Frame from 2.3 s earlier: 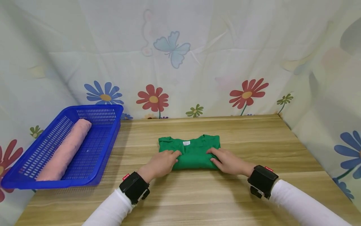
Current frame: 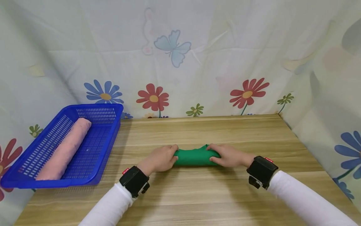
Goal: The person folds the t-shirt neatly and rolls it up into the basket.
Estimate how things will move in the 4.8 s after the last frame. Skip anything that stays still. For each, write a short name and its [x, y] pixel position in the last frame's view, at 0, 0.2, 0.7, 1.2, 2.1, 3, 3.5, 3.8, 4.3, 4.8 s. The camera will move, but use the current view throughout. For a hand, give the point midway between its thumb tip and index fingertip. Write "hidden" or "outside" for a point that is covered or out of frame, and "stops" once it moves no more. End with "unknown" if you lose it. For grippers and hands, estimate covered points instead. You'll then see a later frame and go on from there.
green t-shirt: [193, 157] [193, 157] [193, 156] [191, 155] [191, 149] [192, 156] [192, 156] [192, 156] [190, 154] [185, 144]
left hand: [181, 153] [181, 152] [182, 149] [181, 151] [182, 148] [185, 156] [183, 158] [183, 157] [182, 153] [177, 144]
right hand: [210, 153] [209, 152] [208, 149] [208, 151] [205, 147] [205, 153] [205, 153] [205, 153] [204, 150] [200, 140]

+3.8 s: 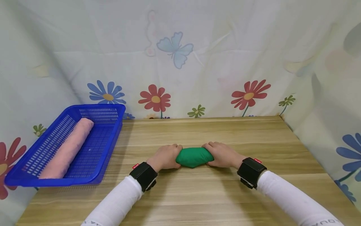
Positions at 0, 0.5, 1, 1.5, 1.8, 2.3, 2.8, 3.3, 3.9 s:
green t-shirt: [193, 157] [191, 154] [187, 144] [171, 133] [157, 126] [125, 116] [97, 118] [78, 126] [82, 133]
left hand: [184, 157] [183, 154] [179, 145] [160, 133] [146, 130] [114, 124] [88, 128] [72, 137] [75, 140]
right hand: [206, 154] [206, 151] [202, 141] [194, 134] [192, 135] [185, 142] [183, 145] [183, 148] [185, 151]

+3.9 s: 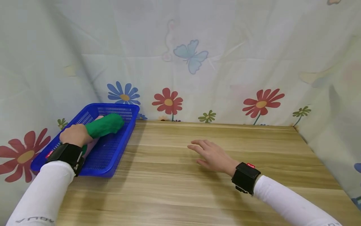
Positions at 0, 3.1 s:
green t-shirt: [100, 128] [113, 138]
right hand: [195, 153] [190, 160]

